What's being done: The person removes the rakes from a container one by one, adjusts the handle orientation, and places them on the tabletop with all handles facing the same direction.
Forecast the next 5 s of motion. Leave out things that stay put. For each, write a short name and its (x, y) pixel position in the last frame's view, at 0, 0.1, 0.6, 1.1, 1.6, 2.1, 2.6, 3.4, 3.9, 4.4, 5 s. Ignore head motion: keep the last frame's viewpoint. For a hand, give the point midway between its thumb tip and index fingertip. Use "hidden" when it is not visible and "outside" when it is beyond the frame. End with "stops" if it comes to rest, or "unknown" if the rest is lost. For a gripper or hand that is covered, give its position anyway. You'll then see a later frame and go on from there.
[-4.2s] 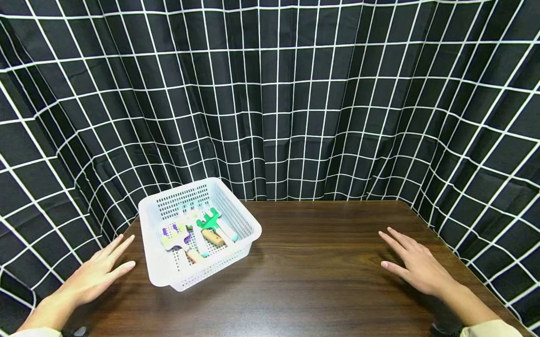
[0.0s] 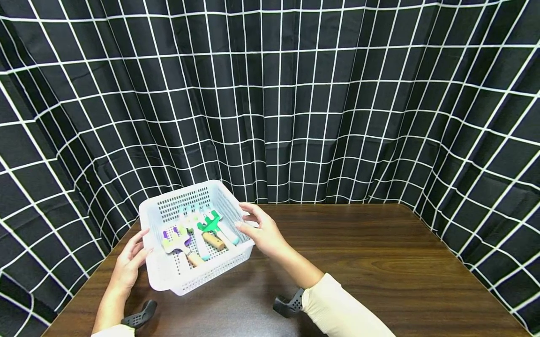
right hand: (242, 215) (241, 215) (233, 216) (225, 224) (220, 229) (217, 237) (216, 244) (217, 248) (217, 238) (222, 229) (225, 219)

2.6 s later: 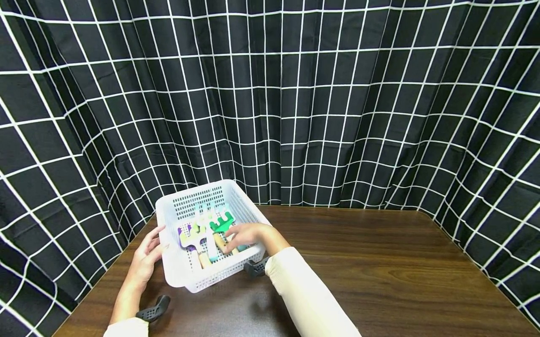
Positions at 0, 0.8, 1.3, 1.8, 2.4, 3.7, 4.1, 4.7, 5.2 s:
light blue hand rake with white handle: hidden hidden (231, 229) (234, 225) (232, 219) (238, 206) (249, 200) (277, 203) (285, 216)
right hand: (229, 244) (231, 248) (231, 238) (236, 229) (239, 220) (257, 205) (274, 203) (301, 209) (307, 218)

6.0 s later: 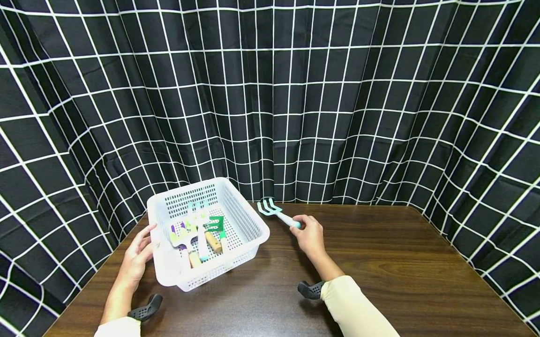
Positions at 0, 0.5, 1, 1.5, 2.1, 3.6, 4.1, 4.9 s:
right hand: (298, 224) (295, 232) (296, 235) (296, 235) (296, 232) (255, 208) (237, 216) (221, 228)

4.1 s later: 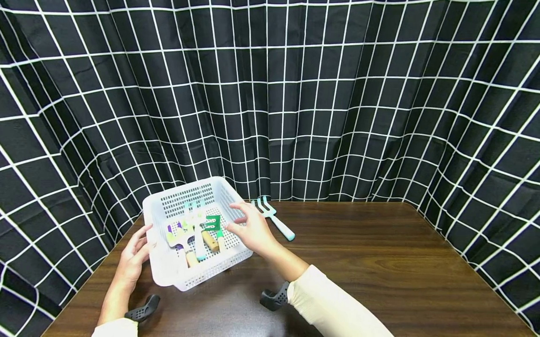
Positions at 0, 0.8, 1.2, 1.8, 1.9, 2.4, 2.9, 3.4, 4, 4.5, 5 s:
green hand rake with wooden handle: (219, 233) (219, 233) (219, 233) (218, 233) (217, 233) (216, 232) (218, 227) (222, 227) (221, 227) (220, 227) (226, 220)
right hand: (233, 216) (217, 227) (215, 235) (216, 241) (216, 241) (214, 245) (218, 230) (222, 223) (226, 218) (227, 217) (230, 210)

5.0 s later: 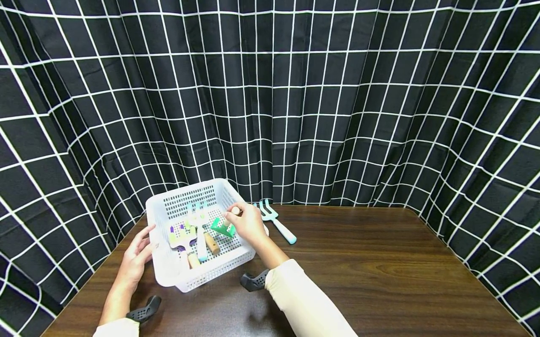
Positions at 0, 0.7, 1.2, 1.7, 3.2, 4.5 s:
green hand rake with wooden handle: (229, 222) (236, 212) (259, 202) (278, 200) (301, 219) (302, 220)
right hand: (233, 212) (254, 204) (281, 198) (299, 199) (320, 220) (324, 226)

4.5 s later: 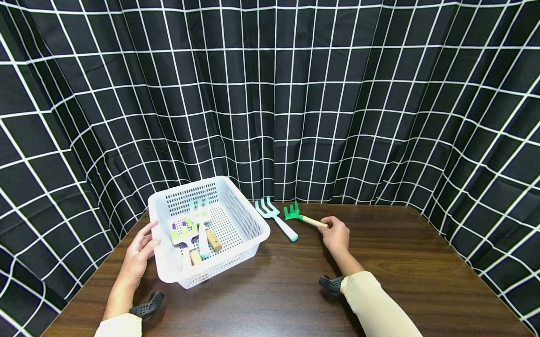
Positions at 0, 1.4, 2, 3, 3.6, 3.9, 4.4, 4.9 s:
right hand: (326, 224) (318, 226) (319, 226) (318, 221) (300, 211) (287, 209) (261, 218) (236, 222)

